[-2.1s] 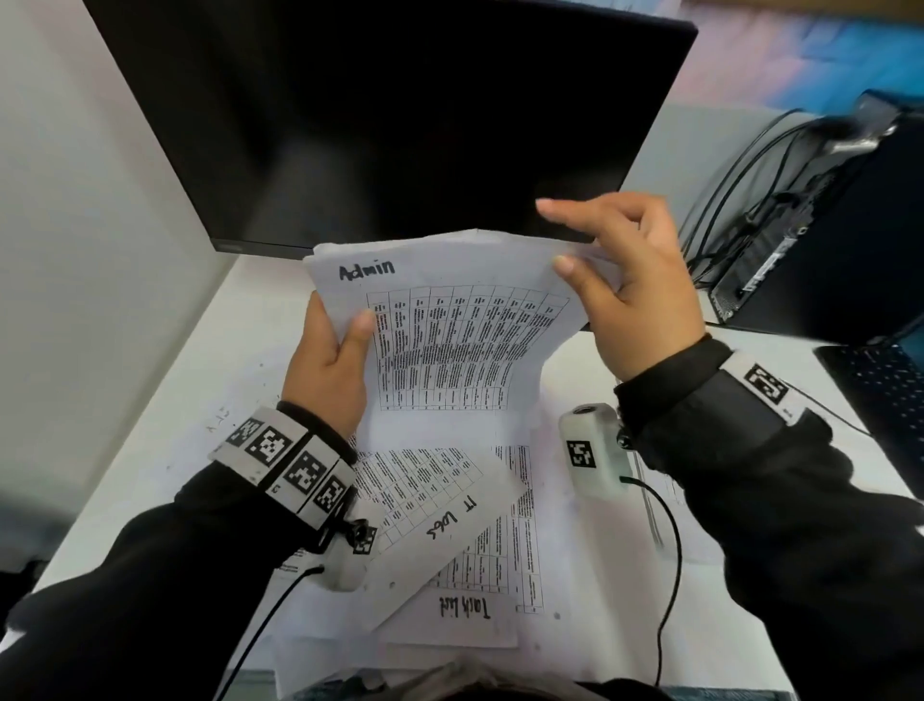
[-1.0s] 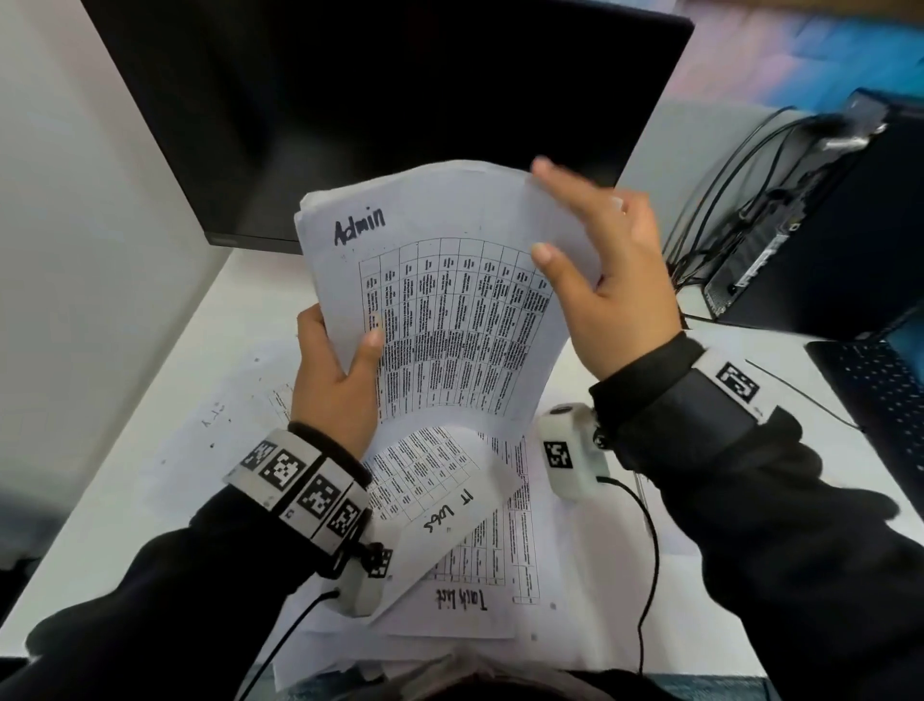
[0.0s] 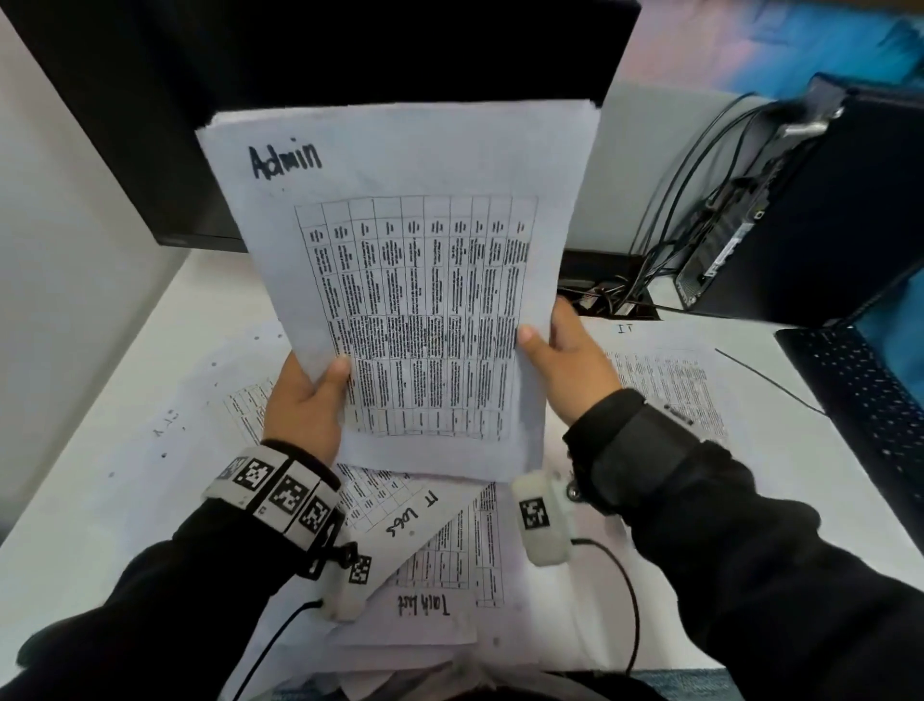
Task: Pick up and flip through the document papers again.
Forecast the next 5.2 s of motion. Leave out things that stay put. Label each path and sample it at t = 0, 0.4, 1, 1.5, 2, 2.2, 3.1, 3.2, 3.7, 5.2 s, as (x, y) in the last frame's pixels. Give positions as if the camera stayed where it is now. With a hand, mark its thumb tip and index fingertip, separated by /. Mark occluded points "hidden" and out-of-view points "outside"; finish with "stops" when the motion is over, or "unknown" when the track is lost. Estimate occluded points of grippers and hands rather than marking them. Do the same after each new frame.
paper stack headed "Admin" in black marker: (416, 301) (495, 335) hidden hidden hidden (659, 415) stops
paper stack labelled "IT Logs" along the bottom edge: (378, 499) (378, 499) (378, 499) (378, 499) (378, 499) (378, 499) (318, 462) (315, 470) (395, 487) (406, 486)
left hand: (342, 351)/(345, 334) (418, 366)/(412, 345) unknown
right hand: (521, 323)/(519, 291) (574, 378)/(571, 355) unknown

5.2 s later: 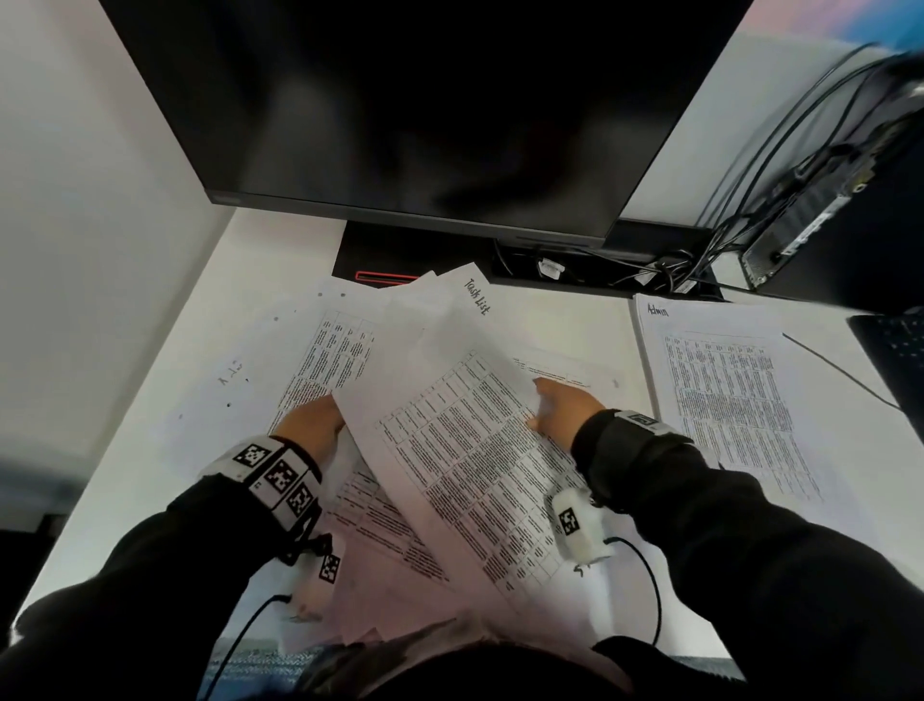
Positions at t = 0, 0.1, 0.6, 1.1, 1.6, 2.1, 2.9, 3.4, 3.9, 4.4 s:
paper stack labelled "IT Logs" along the bottom edge: (474, 465) (475, 463) (468, 452) (473, 441) (496, 364) (505, 302) (515, 304) (517, 267) (499, 290) (520, 288)
left hand: (332, 410)/(338, 400) (336, 389)/(345, 398) (371, 398)/(376, 381) (393, 361)/(389, 350) (440, 379)/(423, 355) (446, 296)/(426, 247) (455, 286)/(433, 267) (452, 238)/(432, 216) (398, 292)/(395, 253) (411, 256)/(405, 228)
right hand: (524, 422)/(534, 385) (538, 412)/(537, 379) (519, 380)/(546, 311) (532, 393)/(538, 371) (556, 348)/(573, 331) (568, 310)/(584, 280) (584, 293)/(596, 267) (615, 242)/(616, 225) (619, 305)/(617, 280) (666, 243)/(670, 207)

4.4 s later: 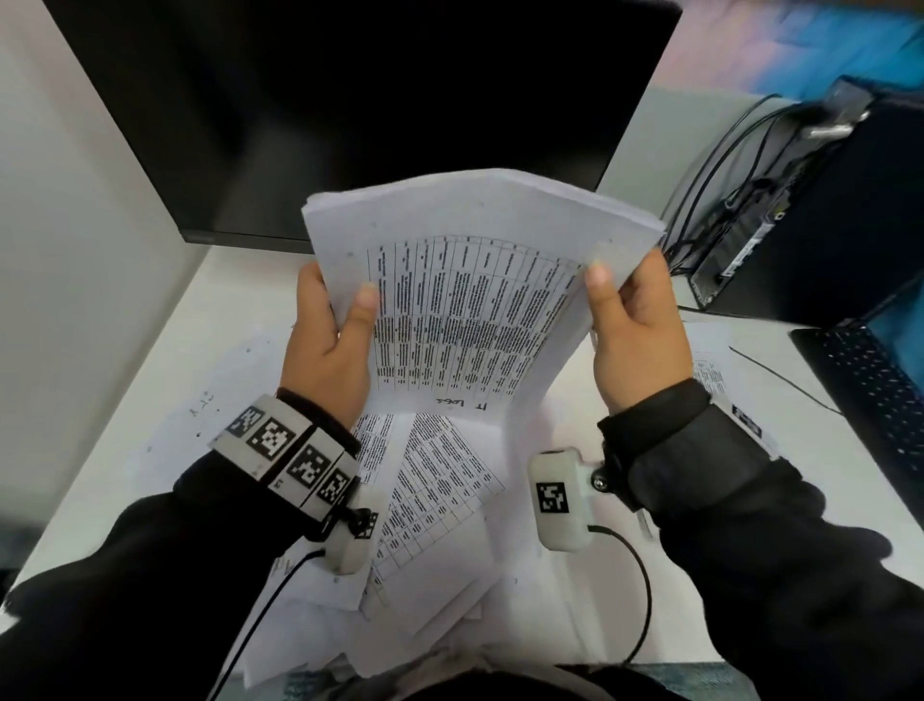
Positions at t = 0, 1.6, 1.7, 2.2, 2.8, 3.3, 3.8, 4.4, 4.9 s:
paper stack labelled "IT Logs" along the bottom edge: (469, 311) hidden hidden hidden hidden (682, 410) stops
paper stack labelled "Admin" in faint brown ink: (371, 448) (371, 448) (371, 448) (371, 448) (371, 448) (371, 448) (342, 448) (352, 445) (366, 436)

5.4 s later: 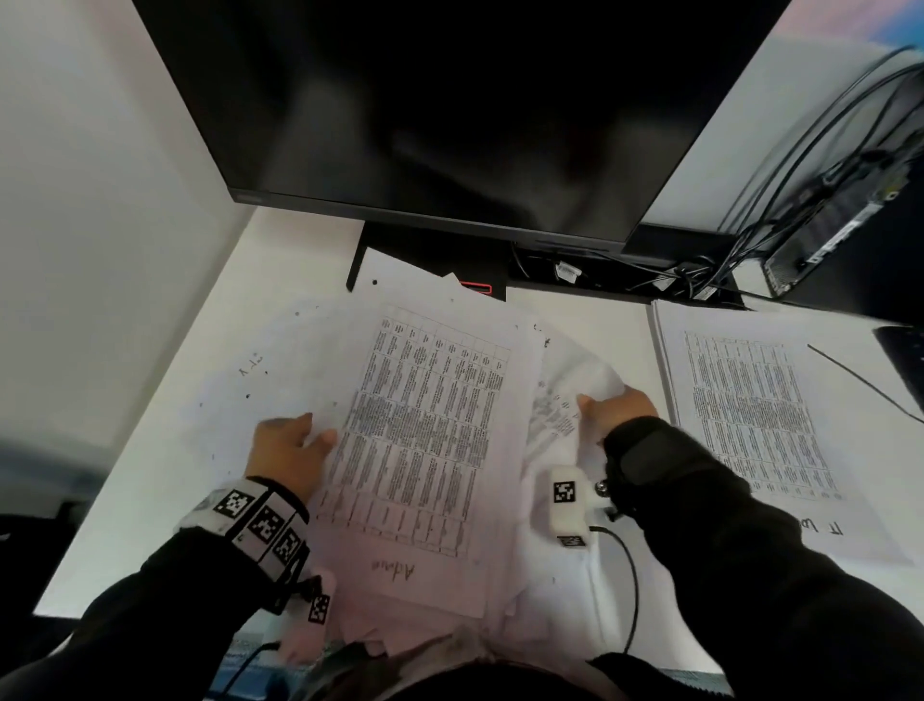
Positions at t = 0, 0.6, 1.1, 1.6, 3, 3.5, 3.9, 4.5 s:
paper stack labelled "Admin" in faint brown ink: (419, 426) (439, 449) (457, 460) (411, 437) (417, 439) (364, 392) (431, 428) (477, 361)
left hand: (329, 431)/(309, 448) (379, 430)/(345, 394) (389, 446)/(365, 419) (349, 394)/(337, 371) (336, 434)/(318, 417) (278, 414)/(269, 414) (353, 429)/(339, 417) (400, 378)/(357, 307)
right hand: (580, 396)/(593, 403) (545, 407)/(567, 394) (571, 437)/(572, 407) (610, 447)/(599, 429) (522, 454)/(537, 436) (552, 430)/(560, 449) (524, 445)/(537, 457) (567, 373)/(559, 341)

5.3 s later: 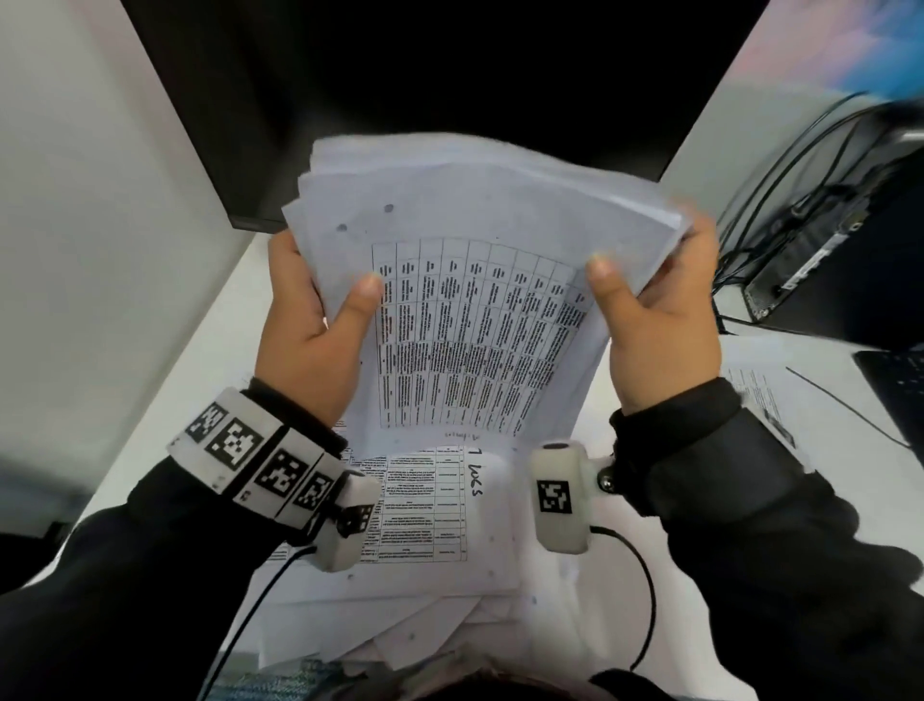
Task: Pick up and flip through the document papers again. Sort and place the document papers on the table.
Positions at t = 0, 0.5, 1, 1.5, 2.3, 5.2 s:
paper stack labelled "Admin" in faint brown ink: (465, 325) (454, 321) (461, 332) (447, 323) (448, 306) (741, 442)
left hand: (374, 270)/(335, 224) (362, 260)/(344, 217) (347, 298)/(328, 254) (342, 328)/(314, 291) (380, 354)/(355, 328) (325, 550)/(382, 547)
right hand: (595, 257)/(645, 195) (584, 212)/(600, 124) (580, 280)/(663, 170) (537, 341)/(575, 279) (519, 362)/(522, 332) (587, 450)/(583, 443)

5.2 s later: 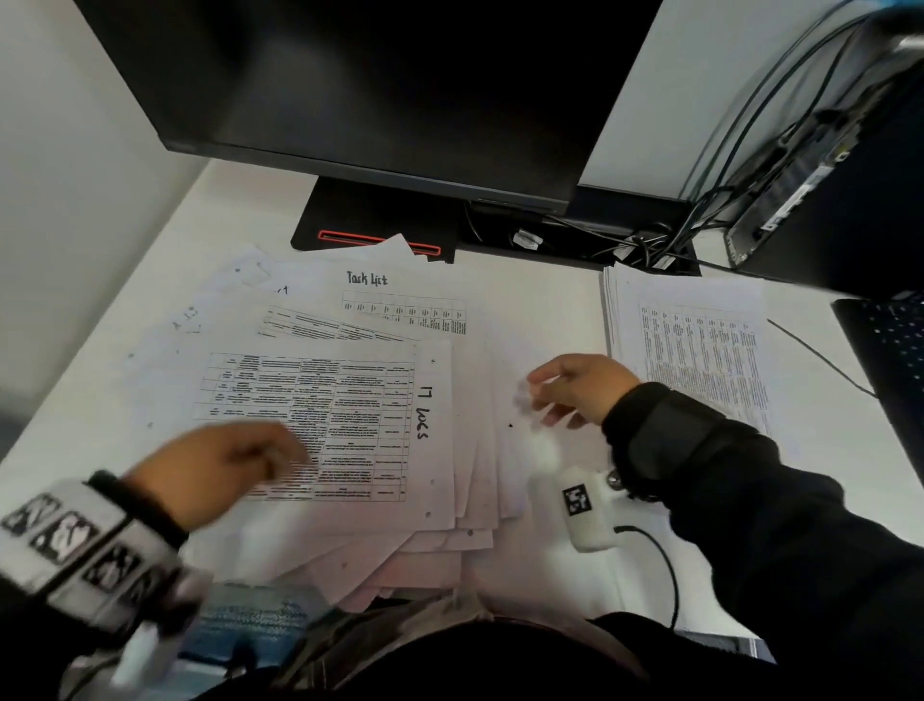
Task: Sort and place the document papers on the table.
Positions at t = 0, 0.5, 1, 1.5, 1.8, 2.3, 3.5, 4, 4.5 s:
hole-punched paper stack headed "IT LOGS": (318, 426) (305, 428) (333, 408) (345, 450) (344, 448) (330, 381) (302, 411) (309, 396) (326, 405)
left hand: (252, 477)/(308, 475) (213, 426)/(203, 410) (284, 353)/(276, 299) (375, 387)/(364, 334) (352, 373)/(346, 368) (270, 351)/(251, 356) (214, 393)/(192, 394) (221, 388)/(205, 398) (252, 391)/(235, 395)
right hand: (533, 387)/(531, 381) (458, 397)/(482, 385) (517, 352)/(519, 356) (505, 373)/(509, 364) (500, 387)/(502, 386) (504, 395)/(514, 381) (462, 361)/(469, 360) (469, 381)/(488, 381) (452, 369)/(475, 358)

